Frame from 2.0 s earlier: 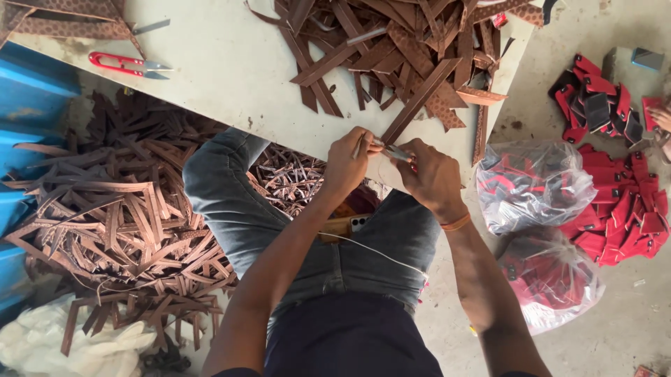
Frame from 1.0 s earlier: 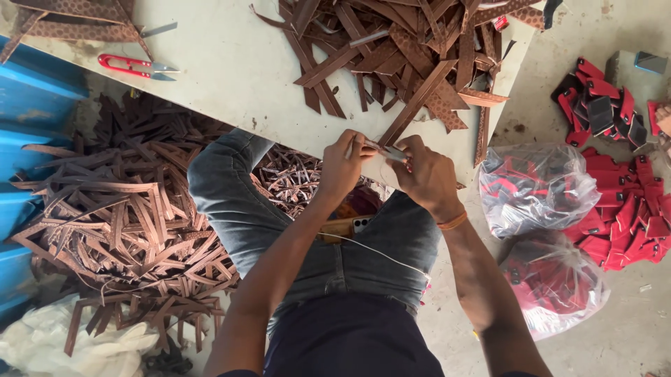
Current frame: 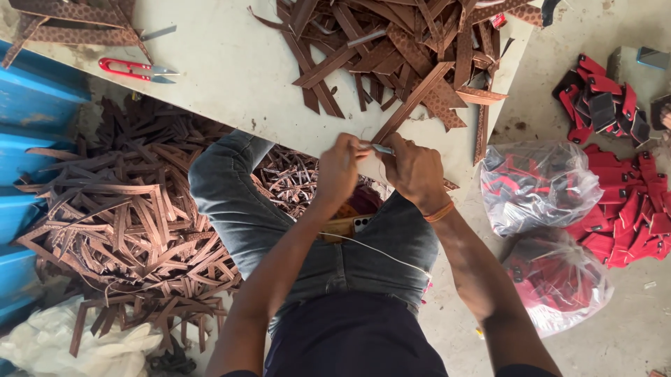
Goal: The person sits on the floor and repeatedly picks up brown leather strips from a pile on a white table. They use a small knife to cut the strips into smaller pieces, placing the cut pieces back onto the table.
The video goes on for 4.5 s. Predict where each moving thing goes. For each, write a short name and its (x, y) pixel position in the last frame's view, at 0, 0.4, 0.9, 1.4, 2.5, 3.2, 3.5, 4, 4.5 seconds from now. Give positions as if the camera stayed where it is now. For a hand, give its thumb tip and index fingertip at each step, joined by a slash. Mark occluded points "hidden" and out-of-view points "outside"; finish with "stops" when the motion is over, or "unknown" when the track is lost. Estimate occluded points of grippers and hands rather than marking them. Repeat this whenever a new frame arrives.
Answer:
small metal cutting tool: (382, 149) (403, 169) (378, 200) (485, 132) (542, 202) (440, 150) (415, 157) (412, 148) (405, 148)
V-shaped brown leather strip: (393, 124) (393, 134) (365, 170) (134, 180) (154, 141) stops
V-shaped brown leather strip: (482, 124) (482, 124) (482, 124) (486, 118) (526, 137) (379, 130) (380, 121) (386, 129) (385, 125)
left hand: (351, 137)/(356, 143) (263, 169)/(275, 166) (344, 188)/(350, 187) (219, 209)/(229, 201) (398, 183)/(389, 156) (381, 158)/(379, 166) (380, 146)/(379, 137) (387, 157)/(382, 141) (373, 144)/(373, 140)
right hand: (380, 153)/(391, 146) (392, 170)/(404, 156) (387, 197)/(385, 186) (476, 131)/(497, 125) (539, 199)/(537, 182) (429, 145)/(432, 135) (398, 158)/(404, 148) (405, 144)/(407, 142) (401, 154)/(410, 138)

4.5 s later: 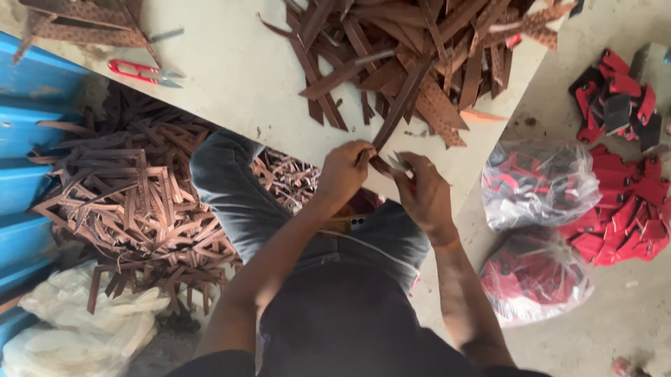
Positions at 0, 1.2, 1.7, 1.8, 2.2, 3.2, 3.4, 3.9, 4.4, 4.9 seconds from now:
small metal cutting tool: (401, 164) (388, 160) (391, 161) (390, 159) (395, 163) (381, 158) (389, 159) (380, 155) (376, 155) (384, 155)
left hand: (370, 153)/(371, 148) (375, 163)/(377, 154) (371, 152)/(372, 148) (371, 153)/(372, 148) (367, 156)/(371, 150) (365, 144)/(368, 149) (365, 146)/(367, 149) (361, 148)/(363, 151) (363, 149)/(359, 147) (348, 155)/(356, 154)
right hand: (396, 171)/(407, 154) (385, 165)/(394, 164) (390, 162)/(396, 159) (386, 162)/(394, 160) (390, 164)/(397, 161) (380, 163)/(390, 160) (381, 163)/(392, 159) (378, 159)/(391, 162) (377, 162)/(388, 160) (380, 155)/(386, 150)

